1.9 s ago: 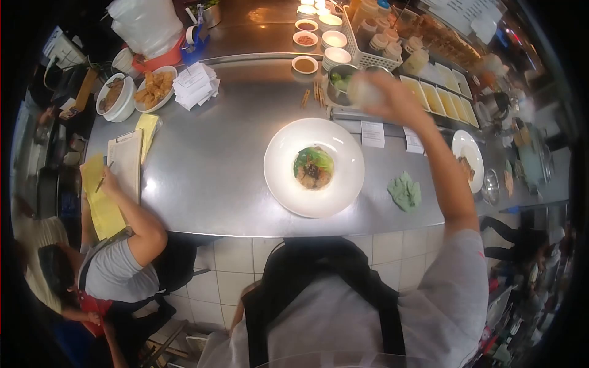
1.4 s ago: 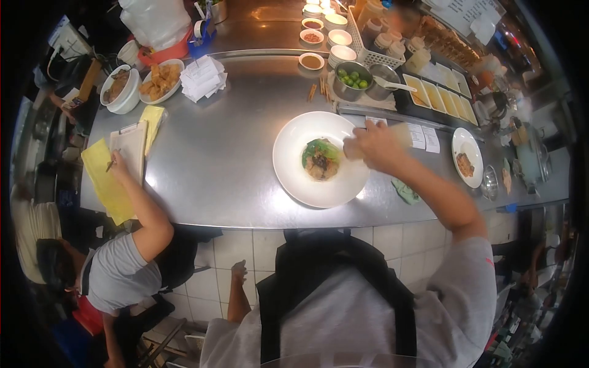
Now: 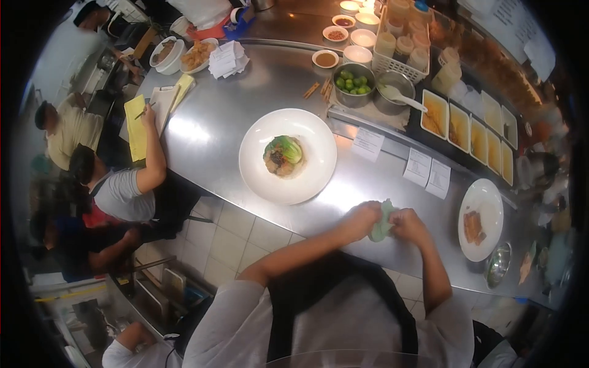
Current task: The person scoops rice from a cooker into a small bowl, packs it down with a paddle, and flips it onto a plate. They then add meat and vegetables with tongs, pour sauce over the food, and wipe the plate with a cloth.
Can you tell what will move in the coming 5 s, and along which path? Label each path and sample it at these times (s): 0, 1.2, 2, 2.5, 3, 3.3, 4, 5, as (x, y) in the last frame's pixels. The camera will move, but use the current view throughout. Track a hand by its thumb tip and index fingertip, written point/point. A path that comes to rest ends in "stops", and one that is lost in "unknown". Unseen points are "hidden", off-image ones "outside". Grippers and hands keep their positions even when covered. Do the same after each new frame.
wide white bowl of meat and greens: (287, 156) (287, 156) (263, 107) (288, 8) outside stops
wooden clothespin: hidden (359, 149) (309, 88) outside outside stops
white paper order ticket: (367, 144) (367, 144) (367, 144) (367, 144) (367, 144) (367, 144) (368, 157) (244, 157)
left hand: (371, 224)/(380, 219) (226, 174)/(238, 171) (228, 122)/(239, 120) (273, 17)/(274, 16) (304, 3)/(304, 6) outside/(304, 5) (232, 170)/(233, 155) (235, 164)/(235, 150)
right hand: (392, 230)/(391, 218) (358, 139)/(365, 138) (355, 187)/(360, 181) (362, 189)/(367, 188) (361, 191)/(368, 193) (358, 184)/(368, 184) (333, 177)/(349, 170) (238, 159)/(244, 152)

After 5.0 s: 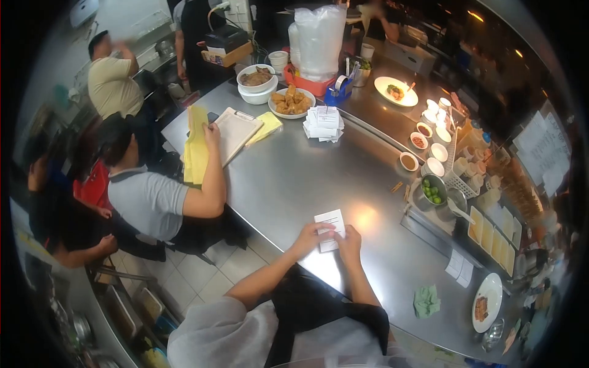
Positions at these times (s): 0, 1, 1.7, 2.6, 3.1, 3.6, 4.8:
left hand: (333, 237)/(333, 223) (380, 220)/(384, 208) (398, 275)/(398, 263) unknown
right hand: (334, 232)/(340, 227) (431, 318)/(425, 324) (459, 201)/(459, 201) unknown

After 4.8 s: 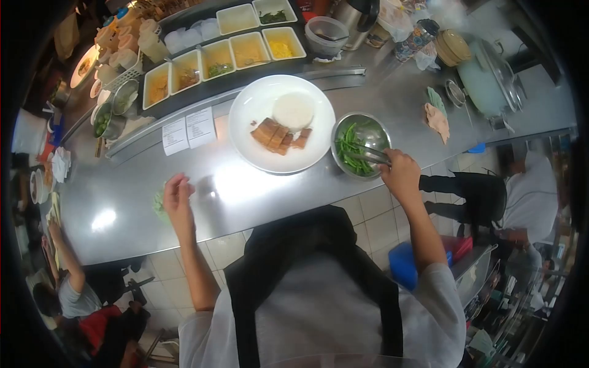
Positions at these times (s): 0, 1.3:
metal tongs: (372, 155) (308, 106)
left hand: (184, 183)/(183, 175) (219, 165)/(215, 153)
right hand: (384, 166)/(388, 154) (329, 111)/(328, 100)

